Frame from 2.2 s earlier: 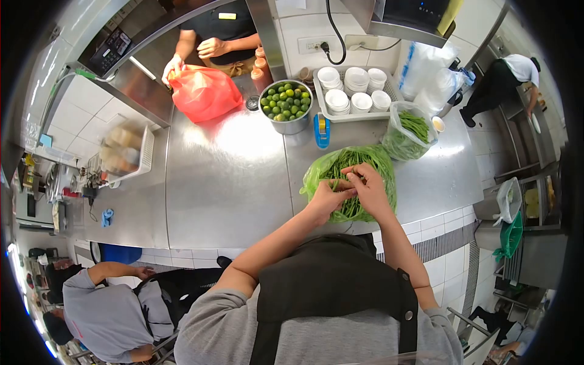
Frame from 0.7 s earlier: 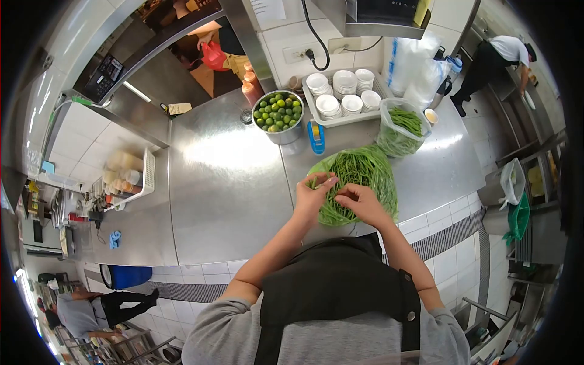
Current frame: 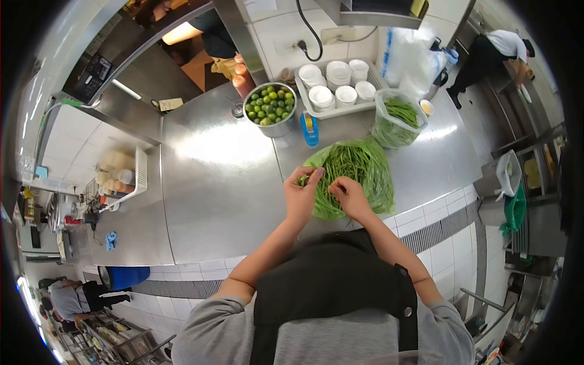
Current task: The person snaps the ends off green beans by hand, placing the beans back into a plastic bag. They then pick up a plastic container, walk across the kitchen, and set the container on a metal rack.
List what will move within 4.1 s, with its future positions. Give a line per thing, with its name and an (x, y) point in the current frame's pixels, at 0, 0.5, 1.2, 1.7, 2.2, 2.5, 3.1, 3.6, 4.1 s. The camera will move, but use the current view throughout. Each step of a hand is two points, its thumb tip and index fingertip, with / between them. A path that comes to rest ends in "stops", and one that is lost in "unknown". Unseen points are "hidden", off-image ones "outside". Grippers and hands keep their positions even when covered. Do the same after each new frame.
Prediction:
bunch of green beans: (304, 180) (306, 181) (317, 202) (340, 175) (337, 181) (320, 169) (299, 163) (313, 164) (321, 198)
left hand: (316, 169)/(316, 170) (300, 155)/(304, 169) (321, 182)/(321, 198) (353, 177)/(350, 170) (347, 181)/(346, 175) (336, 160)/(333, 157) (308, 151)/(307, 151) (324, 153)/(323, 153) (322, 174)/(327, 185)
right hand: (330, 189)/(333, 190) (345, 185)/(343, 182) (336, 146)/(340, 145) (363, 172)/(364, 168) (353, 175)/(355, 175) (356, 179)/(356, 180) (335, 183)/(333, 183) (339, 186)/(341, 186) (358, 159)/(354, 152)

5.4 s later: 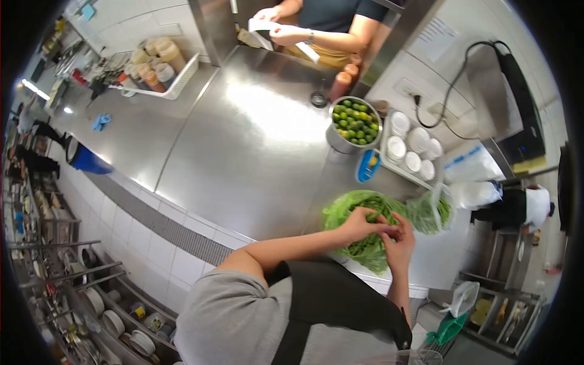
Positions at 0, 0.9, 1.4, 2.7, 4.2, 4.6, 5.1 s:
bunch of green beans: (373, 219) (382, 198) (377, 198) (373, 175) (370, 199) (360, 237) (349, 242)
left hand: (387, 228)/(385, 225) (389, 204)/(386, 203) (382, 201)/(378, 202) (383, 175)/(380, 175) (378, 185)/(378, 193) (380, 235)/(376, 242) (368, 234)/(370, 243)
right hand: (381, 234)/(393, 214) (395, 197)/(397, 199) (390, 197)/(392, 196) (383, 210)/(382, 211) (387, 222)/(393, 210) (393, 218)/(391, 207) (398, 227)/(396, 223)

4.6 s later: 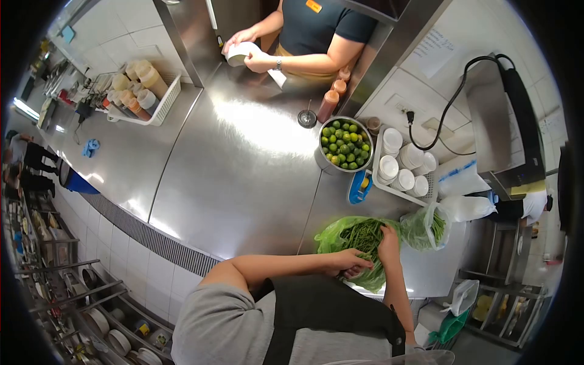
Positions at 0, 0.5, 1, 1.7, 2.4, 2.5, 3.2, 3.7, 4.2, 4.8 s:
bunch of green beans: (352, 266) (342, 270) (349, 277) (375, 255) (359, 234) (352, 231) (338, 239) (345, 254) (352, 242) (358, 248)
left hand: (372, 263)/(369, 269) (361, 261)/(362, 269) (367, 268)/(369, 273) (391, 263)/(393, 256) (374, 233)/(375, 230) (367, 224)/(369, 222) (346, 225)/(350, 225) (358, 239)/(352, 252) (368, 249)/(368, 245) (370, 256)/(369, 254)
right hand: (386, 239)/(384, 228) (391, 248)/(390, 244) (393, 243)/(392, 241) (408, 267)/(411, 265) (378, 264)/(374, 261) (378, 263)/(373, 261) (391, 256)/(390, 254) (375, 237)/(378, 233) (385, 246)/(389, 238) (380, 253)/(380, 253)

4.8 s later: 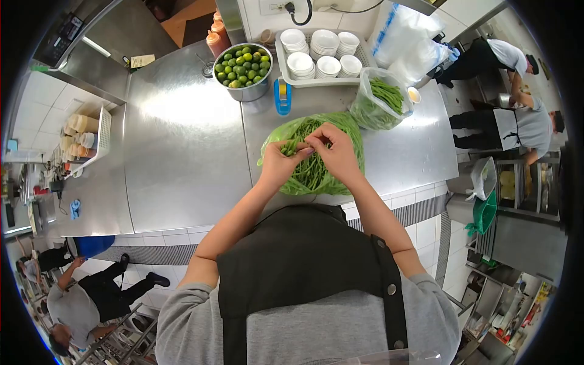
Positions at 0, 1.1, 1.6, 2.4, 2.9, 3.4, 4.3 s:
bunch of green beans: (288, 149) (253, 139) (269, 142) (291, 155) (289, 153) (265, 138) (275, 152)
left hand: (307, 151)/(307, 150) (253, 118)/(258, 123) (281, 129)/(287, 140) (308, 162)/(306, 161) (314, 158)/(313, 157) (292, 135)/(289, 132) (300, 145)/(299, 145)
right hand: (311, 142)/(312, 141) (301, 163)/(308, 164) (309, 154)/(306, 145) (313, 143)/(317, 144) (332, 137)/(338, 137) (300, 159)/(297, 159) (303, 160)/(308, 167)

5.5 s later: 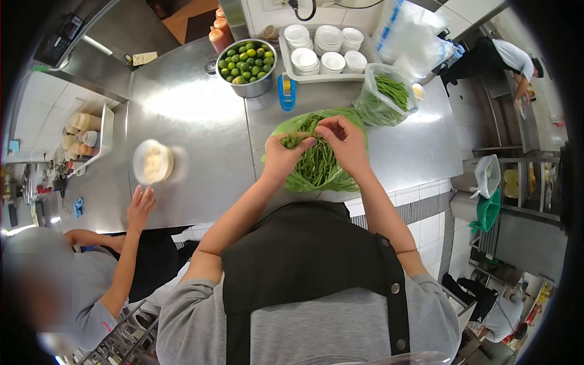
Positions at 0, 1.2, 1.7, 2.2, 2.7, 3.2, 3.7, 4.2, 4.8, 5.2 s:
bunch of green beans: (291, 141) (276, 137) (287, 145) (219, 134) (196, 152) (284, 163) (300, 192) (291, 157) (315, 137) (308, 144)
left hand: (311, 139)/(311, 137) (286, 126)/(290, 127) (296, 129)/(305, 136) (229, 132)/(220, 123) (202, 141)/(187, 134) (299, 151)/(301, 157) (324, 190)/(324, 192) (309, 145)/(310, 157) (331, 142)/(324, 133) (323, 150)/(320, 145)
right hand: (318, 132)/(322, 130) (307, 160)/(309, 167) (318, 156)/(324, 166) (318, 161)/(322, 162) (316, 166)/(320, 167) (339, 143)/(340, 133) (353, 141)/(347, 137) (351, 135)/(349, 132) (338, 133)/(337, 124) (334, 141)/(336, 136)

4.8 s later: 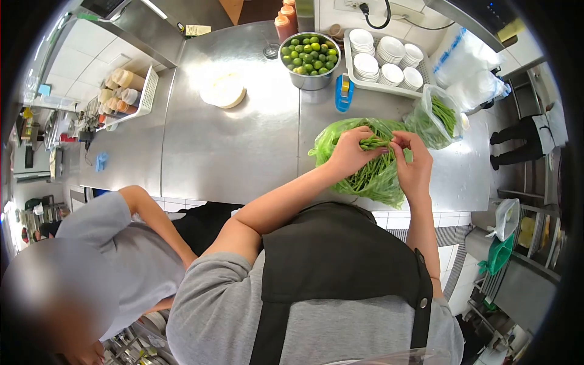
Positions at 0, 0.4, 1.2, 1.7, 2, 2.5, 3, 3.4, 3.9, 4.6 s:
bunch of green beans: (370, 143) (361, 148) (355, 157) (337, 140) (328, 132) (333, 134) (335, 143) (342, 146) (347, 150) (356, 149)
left hand: (384, 152)/(379, 142) (375, 157)/(372, 152) (375, 163)/(374, 162) (351, 134)/(356, 133) (345, 124)/(349, 123) (353, 130)/(355, 128) (346, 138)/(352, 138) (366, 148)/(365, 149) (367, 149)/(369, 151) (372, 159)/(369, 152)
right hand: (395, 145)/(396, 136) (388, 151)/(390, 147) (384, 152)/(384, 149) (383, 156)/(382, 156) (373, 152)/(367, 153) (357, 159)/(357, 163) (374, 157)/(381, 158) (386, 145)/(388, 142) (381, 161)/(384, 154) (383, 153)/(384, 147)

